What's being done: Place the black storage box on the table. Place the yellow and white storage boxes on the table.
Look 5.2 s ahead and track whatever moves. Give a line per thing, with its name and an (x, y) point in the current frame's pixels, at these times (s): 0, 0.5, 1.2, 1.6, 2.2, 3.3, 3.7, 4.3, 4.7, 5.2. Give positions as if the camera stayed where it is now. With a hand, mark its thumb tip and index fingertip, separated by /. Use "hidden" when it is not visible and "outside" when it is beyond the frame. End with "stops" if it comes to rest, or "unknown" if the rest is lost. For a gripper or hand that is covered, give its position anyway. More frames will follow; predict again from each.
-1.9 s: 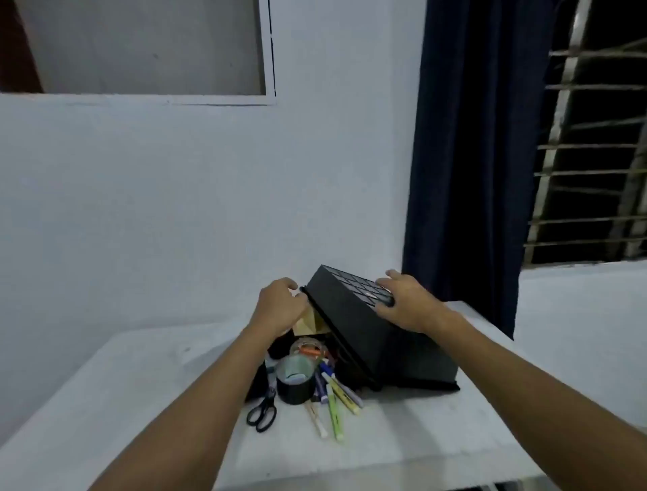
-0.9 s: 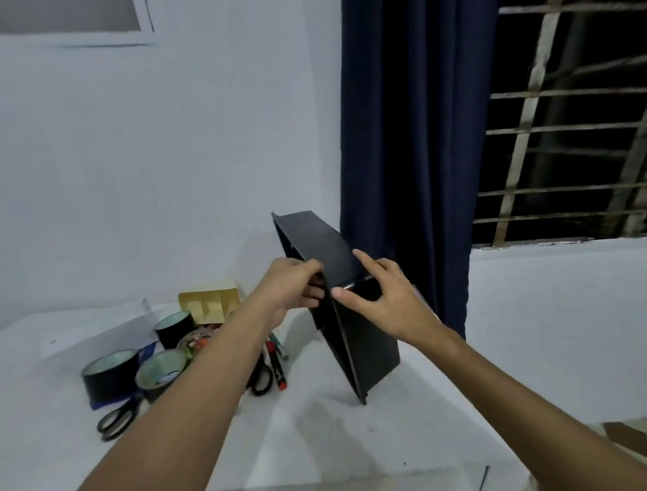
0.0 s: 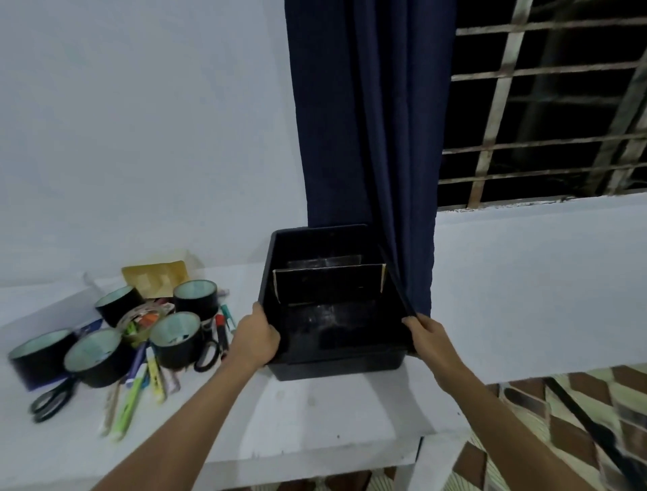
black storage box: (332, 302) (330, 294) (353, 285) stops
yellow desk organizer: (156, 278) (156, 278) (156, 278) (165, 279) (200, 244) (230, 255) (228, 252) (225, 247) stops
white translucent desk organizer: (45, 316) (45, 316) (45, 316) (45, 316) (45, 316) (45, 316) (45, 316) (45, 316) (45, 314) (63, 233)
left hand: (262, 327)/(261, 314) (265, 316)/(262, 307) (148, 246)/(155, 232) (146, 270)/(157, 251) (178, 241)/(179, 246) (182, 291)/(201, 292) (190, 293)/(204, 295) (124, 242)/(134, 239) outside (18, 221)/(9, 229)
right hand: (405, 320)/(395, 325) (400, 299)/(394, 310) (232, 239)/(233, 228) (172, 269)/(192, 263) (210, 239)/(234, 234) (243, 250)/(247, 257) (246, 247)/(247, 254) (166, 238)/(172, 228) (58, 293)/(76, 270) (72, 266)/(96, 211)

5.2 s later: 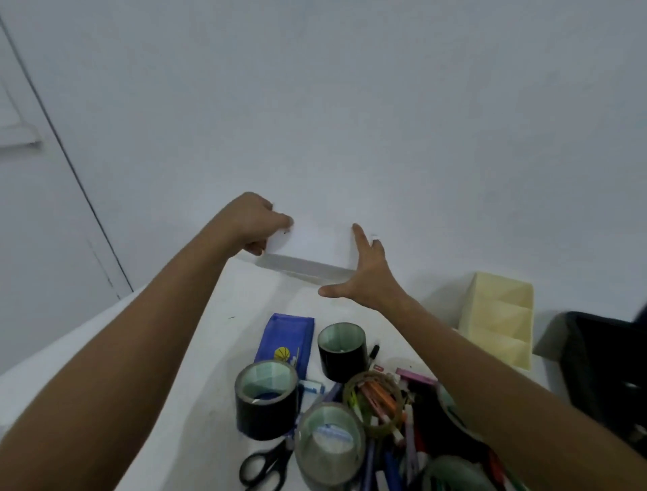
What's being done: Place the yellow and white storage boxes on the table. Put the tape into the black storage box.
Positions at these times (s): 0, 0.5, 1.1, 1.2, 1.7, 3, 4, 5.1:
white translucent desk organizer: (315, 241) (401, 269) (411, 288) (412, 288) (400, 278) (397, 269) stops
black tape roll: (267, 399) (267, 399) (267, 399) (267, 399) (267, 399) (259, 414) (580, 324) outside
black tape roll: (343, 351) (343, 351) (343, 351) (343, 351) (343, 351) (339, 351) (611, 330) outside
left hand: (291, 223)/(279, 230) (412, 218)/(419, 218) (396, 227)/(401, 226) (397, 239)/(393, 240) (385, 239)/(391, 251) (283, 397)/(279, 378) (538, 313)/(527, 317) outside
right hand: (319, 292)/(357, 223) (384, 281)/(442, 224) (408, 282)/(441, 241) (415, 283)/(442, 237) (414, 277)/(430, 239) (343, 370)/(338, 337) outside/(630, 344) outside

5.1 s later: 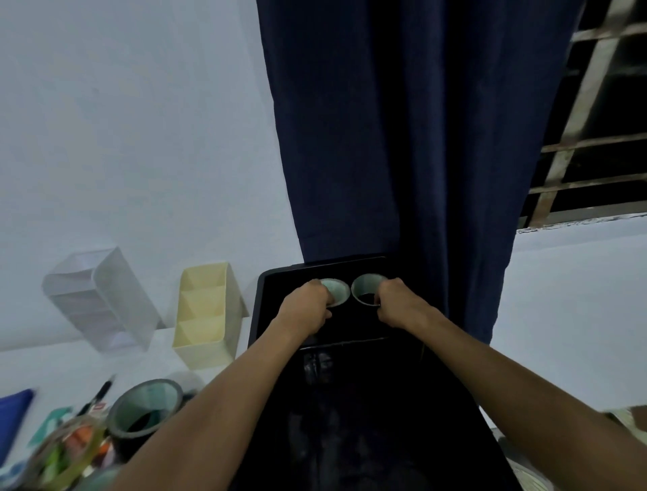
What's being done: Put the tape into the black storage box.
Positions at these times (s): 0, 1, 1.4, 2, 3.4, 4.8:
black tape roll: (333, 297) (315, 303) stops
black tape roll: outside outside outside (49, 392) (299, 326) (298, 331)
black tape roll: (146, 417) (146, 417) (141, 422) (164, 353) (346, 326) (357, 331)
black tape roll: (99, 481) (99, 481) (99, 481) (99, 481) hidden outside
left hand: (326, 311)/(328, 298) (208, 312)/(217, 302) outside (9, 414)/(10, 416) (274, 336)/(286, 345) outside/(60, 465)
right hand: (386, 311)/(381, 302) (251, 326)/(244, 312) (145, 447)/(143, 405) (175, 363)/(176, 356) (369, 337)/(356, 338) (122, 483)/(145, 476)

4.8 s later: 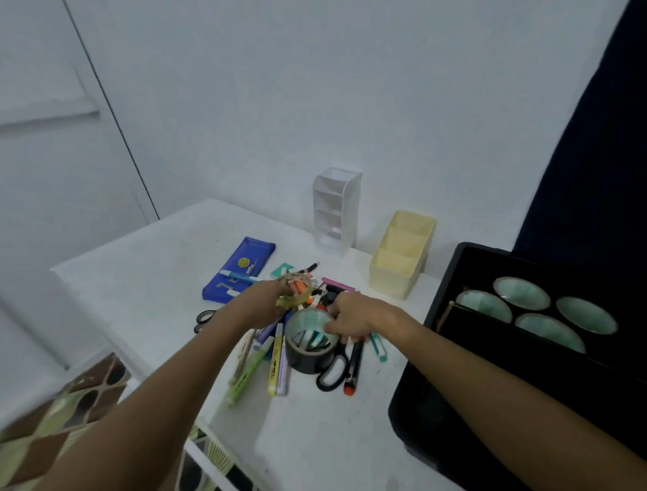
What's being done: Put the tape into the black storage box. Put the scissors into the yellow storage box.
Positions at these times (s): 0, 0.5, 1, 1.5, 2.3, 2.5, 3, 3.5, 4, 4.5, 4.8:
black tape roll: (310, 340) (357, 281) (545, 278) (548, 307) stops
clear yellowish tape roll: (294, 292) (320, 255) (477, 279) (472, 364) (461, 378) stops
smaller black-handled scissors: (206, 321) (206, 321) (206, 321) (206, 321) (206, 321) (206, 321) (206, 321) (206, 321) (223, 313) (227, 312) (222, 295)
large black-handled scissors: (335, 366) (335, 366) (335, 366) (335, 366) (335, 366) (335, 366) (335, 366) (335, 366) (318, 353) (319, 351) (320, 324)
left hand: (283, 305)/(293, 294) (304, 263)/(312, 266) (456, 278)/(460, 284) (456, 348)/(455, 357) (447, 374)/(446, 365) (451, 382)/(447, 368) (375, 269)/(382, 266) (257, 281)/(265, 276) (220, 331)/(222, 295) (221, 329)/(224, 311) (217, 299)/(217, 294)
right hand: (329, 324)/(337, 332) (387, 272)/(386, 287) (594, 282)/(582, 297) (589, 314)/(579, 323) (581, 292)/(577, 310) (580, 291)/(599, 289) (426, 261)/(426, 260) (315, 331)/(316, 322) (299, 374)/(313, 349) (303, 374)/(312, 341) (300, 332)/(310, 315)

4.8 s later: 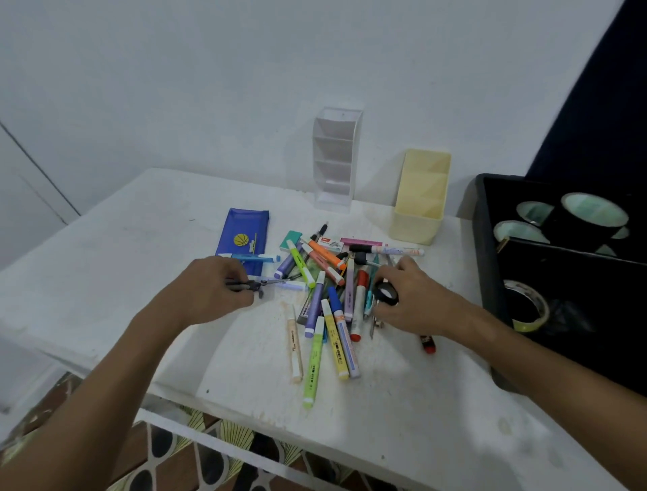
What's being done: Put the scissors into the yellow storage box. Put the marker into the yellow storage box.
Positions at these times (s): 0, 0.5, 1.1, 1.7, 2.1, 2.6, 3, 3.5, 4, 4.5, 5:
smaller black-handled scissors: (253, 285) (280, 217) (417, 81) (432, 118) (425, 144) (420, 159) stops
large black-handled scissors: (387, 291) (419, 231) (487, 96) (458, 110) (444, 139) (435, 148) (437, 145) (453, 152) stops
white marker with blue cap: (344, 331) (344, 331) (344, 331) (344, 331) (344, 331) (344, 331) (344, 331) (344, 331) (346, 338) (344, 321) (354, 230)
white marker with black cap: (386, 250) (386, 250) (386, 250) (386, 250) (386, 250) (386, 250) (386, 250) (371, 247) (376, 249) (378, 245) (406, 199)
left hand: (251, 292)/(247, 285) (284, 203)/(282, 211) (424, 58)/(418, 67) (439, 96)/(435, 105) (424, 127)/(421, 139) (421, 149)/(421, 157) (394, 155)/(395, 152) (317, 237)/(322, 230) (340, 303)/(357, 296) (339, 296)/(346, 293) (316, 231)/(336, 222)
right hand: (369, 304)/(369, 283) (421, 208)/(418, 215) (507, 39)/(502, 47) (471, 75)/(472, 91) (449, 113)/(451, 132) (436, 127)/(444, 118) (433, 154)/(439, 135) (381, 237)/(374, 230) (402, 250)/(402, 248) (398, 249)/(399, 247) (408, 194)/(410, 196)

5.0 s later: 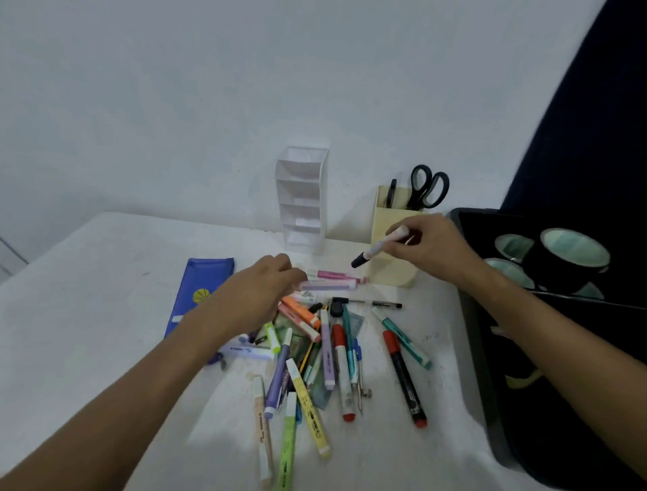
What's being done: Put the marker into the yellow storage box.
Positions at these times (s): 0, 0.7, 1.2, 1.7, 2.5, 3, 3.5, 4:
white marker with blue cap: (326, 285) (386, 180) (384, 208) (379, 223) stops
white marker with black cap: (380, 246) (413, 206) (398, 222) (388, 224) stops
white marker with red cap: (343, 373) (343, 373) (343, 373) (343, 373) (343, 373) (345, 369) (345, 351) (344, 333)
blue highlighter with white cap: (212, 311) (212, 311) (212, 311) (212, 311) (224, 317) (228, 319) (220, 318) (200, 318)
left hand: (283, 287)/(305, 275) (390, 192)/(386, 203) (381, 226)/(374, 228) (373, 228)/(377, 216) (265, 303)/(276, 292) (215, 313)/(229, 303) (203, 316)/(214, 307) (261, 311)/(268, 301)
right hand: (382, 244)/(385, 245) (416, 201)/(412, 209) (399, 223)/(392, 224) (386, 223)/(393, 207) (334, 360)/(350, 353) (328, 388)/(347, 365) (337, 380)/(353, 360) (339, 354)/(358, 346)

